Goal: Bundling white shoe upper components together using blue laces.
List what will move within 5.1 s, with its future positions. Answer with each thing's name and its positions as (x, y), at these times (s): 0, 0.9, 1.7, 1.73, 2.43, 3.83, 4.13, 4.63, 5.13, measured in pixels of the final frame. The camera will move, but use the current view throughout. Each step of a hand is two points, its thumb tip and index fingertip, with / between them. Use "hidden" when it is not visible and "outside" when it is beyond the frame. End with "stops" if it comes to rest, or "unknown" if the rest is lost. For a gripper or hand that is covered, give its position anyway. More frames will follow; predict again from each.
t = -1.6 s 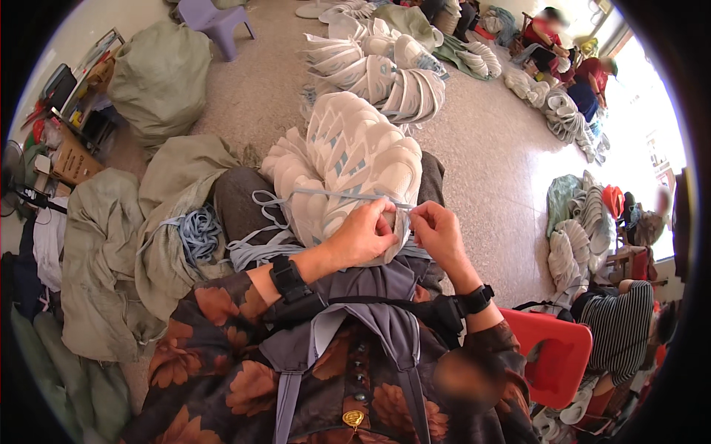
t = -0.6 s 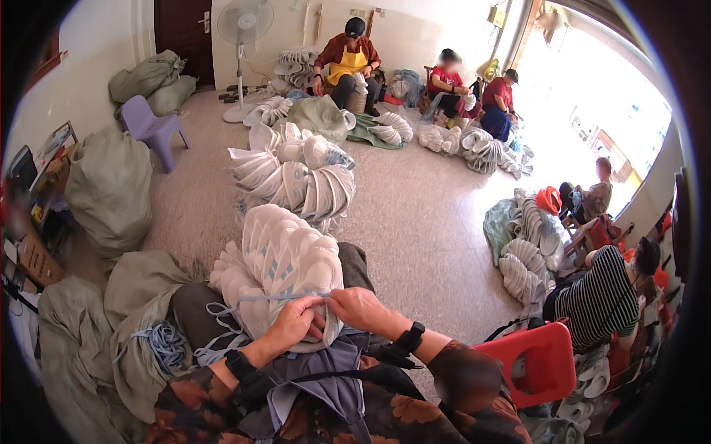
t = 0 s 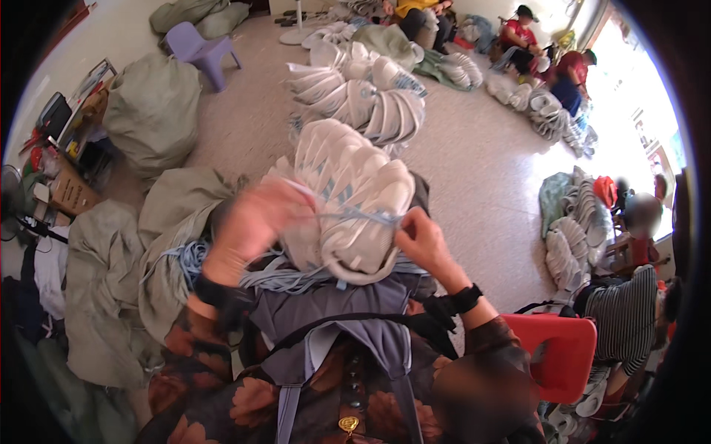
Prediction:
light blue shoelace: (364, 215) (365, 225) (357, 231) (358, 230) (363, 224) (394, 222) (388, 225) (378, 218) (379, 223)
left hand: (275, 194)/(285, 202) (358, 237)/(354, 229) (231, 291)/(222, 291) (239, 300)/(230, 298) (335, 240)/(347, 220) (375, 203)/(378, 202) (372, 213)/(374, 211) (364, 211)/(366, 208) (369, 238)/(369, 219)
right hand: (399, 233)/(407, 228) (379, 235)/(386, 226) (384, 244)/(390, 225) (384, 245)/(390, 226) (378, 233)/(384, 216) (492, 256)/(490, 253) (461, 256)/(460, 253) (393, 240)/(386, 233) (396, 230)/(392, 218)

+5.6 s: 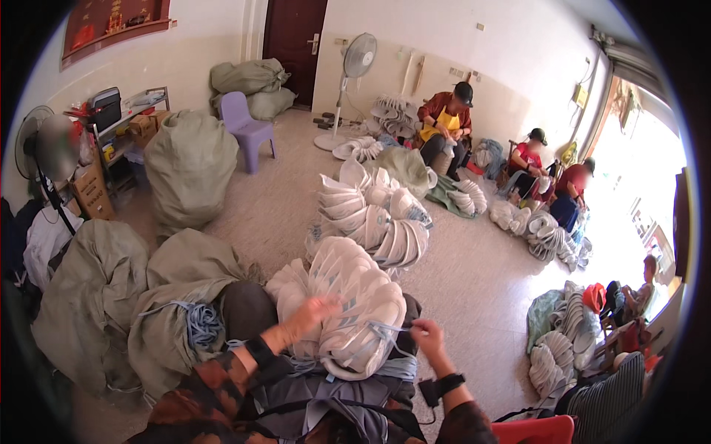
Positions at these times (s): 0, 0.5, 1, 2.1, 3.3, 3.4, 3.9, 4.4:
left hand: (339, 311)/(343, 301) (251, 311)/(246, 295) stops
right hand: (411, 330)/(414, 322) (405, 306)/(411, 294) stops

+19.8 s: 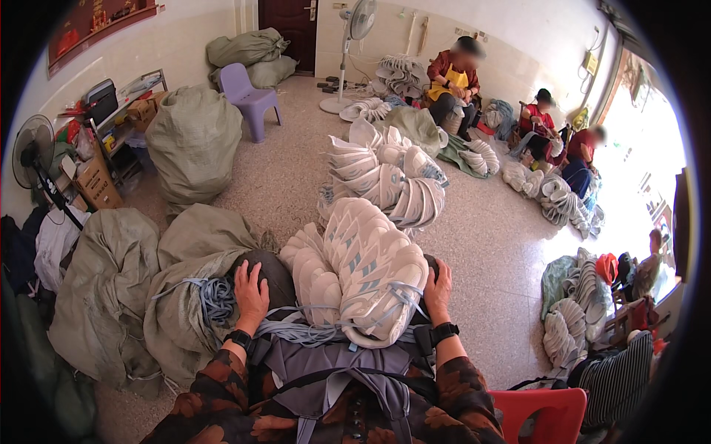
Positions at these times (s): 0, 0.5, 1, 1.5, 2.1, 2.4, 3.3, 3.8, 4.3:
light blue shoelace: (400, 291) (400, 291) (400, 291) (400, 291) (400, 291) (392, 293) (379, 287) (369, 275) (387, 291)
left hand: (264, 281)/(257, 264) (264, 281)/(258, 264) (263, 281)/(257, 264) (265, 281)/(259, 264) (362, 288)/(366, 269) (377, 299)/(388, 280) (354, 292)/(363, 277) (369, 281)/(374, 276) (379, 289)/(379, 283)
right hand: (431, 269)/(438, 260) (431, 270)/(439, 260) (431, 269)/(438, 260) (431, 271)/(438, 261) (435, 289)/(433, 282) (405, 305)/(401, 293) (376, 304)/(380, 299) (377, 285)/(386, 284) (399, 316)/(398, 317)

